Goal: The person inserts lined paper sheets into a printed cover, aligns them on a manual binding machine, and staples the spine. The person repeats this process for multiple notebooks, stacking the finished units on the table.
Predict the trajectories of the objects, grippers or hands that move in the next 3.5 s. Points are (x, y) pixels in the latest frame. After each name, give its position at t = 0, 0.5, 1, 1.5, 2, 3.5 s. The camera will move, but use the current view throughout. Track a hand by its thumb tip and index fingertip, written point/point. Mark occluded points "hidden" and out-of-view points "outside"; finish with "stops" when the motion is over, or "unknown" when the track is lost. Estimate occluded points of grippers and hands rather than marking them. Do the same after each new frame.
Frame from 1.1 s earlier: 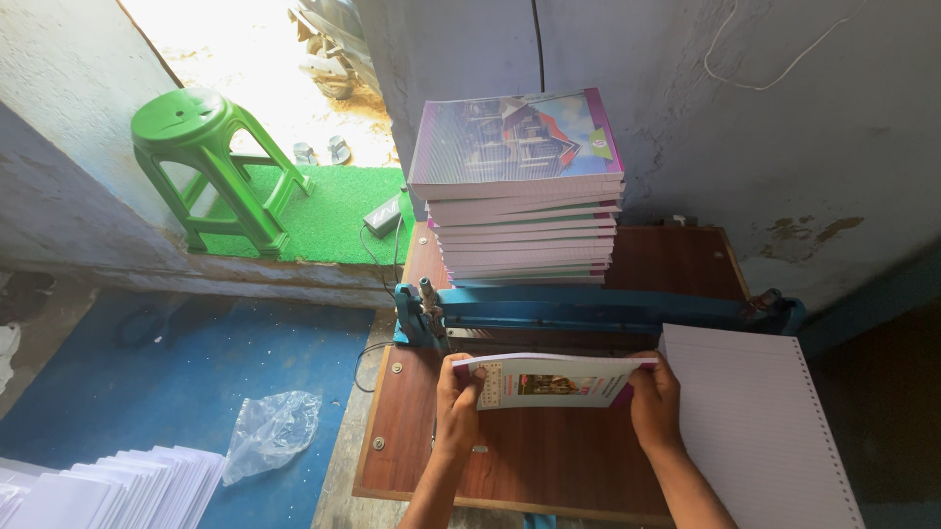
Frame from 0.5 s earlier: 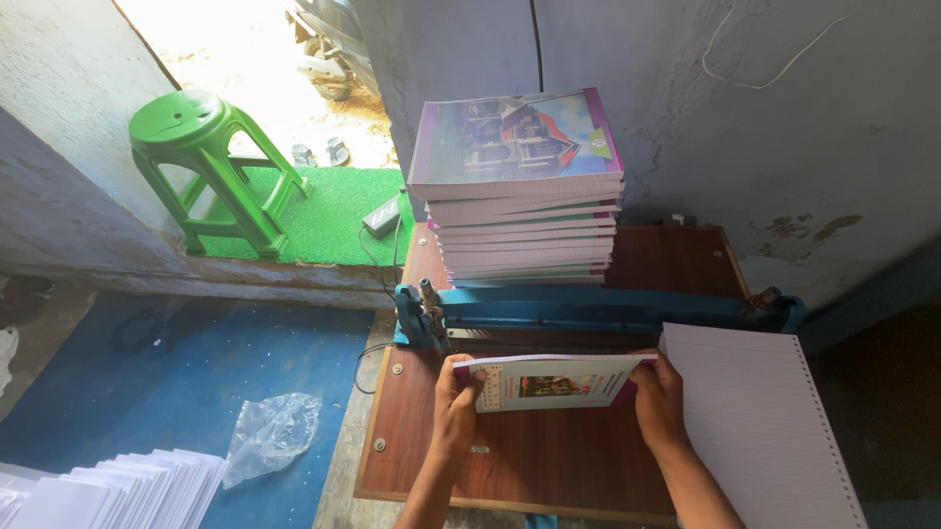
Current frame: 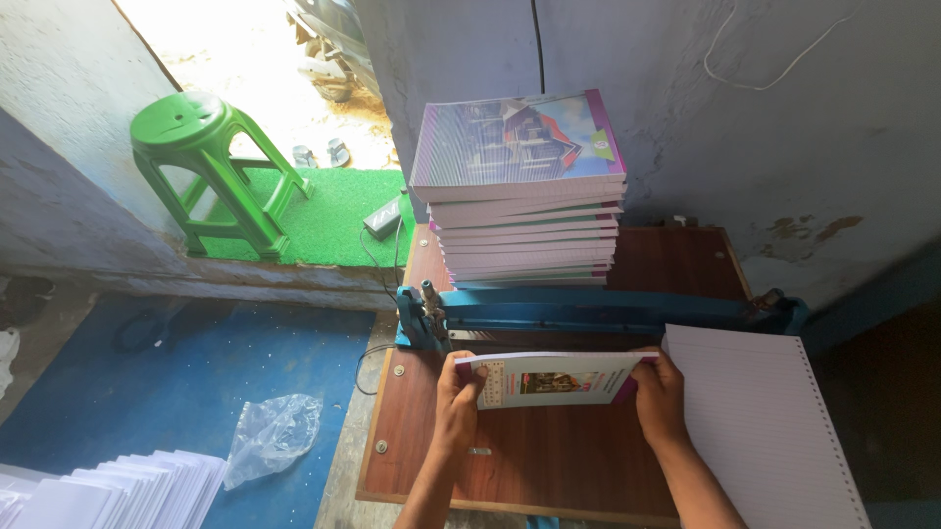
lined paper bundle with printed cover: (554, 379) (552, 379) (554, 374) (545, 406) (542, 421) (551, 411)
left hand: (482, 367)/(479, 362) (481, 369)/(478, 365) (467, 389)/(473, 378) (467, 442)/(476, 428) (465, 474)/(475, 451) (477, 440)/(465, 412)
right hand: (634, 364)/(620, 359) (670, 358)/(639, 361) (652, 385)/(649, 371) (639, 433)/(644, 417) (620, 460)/(633, 436) (625, 463)/(637, 442)

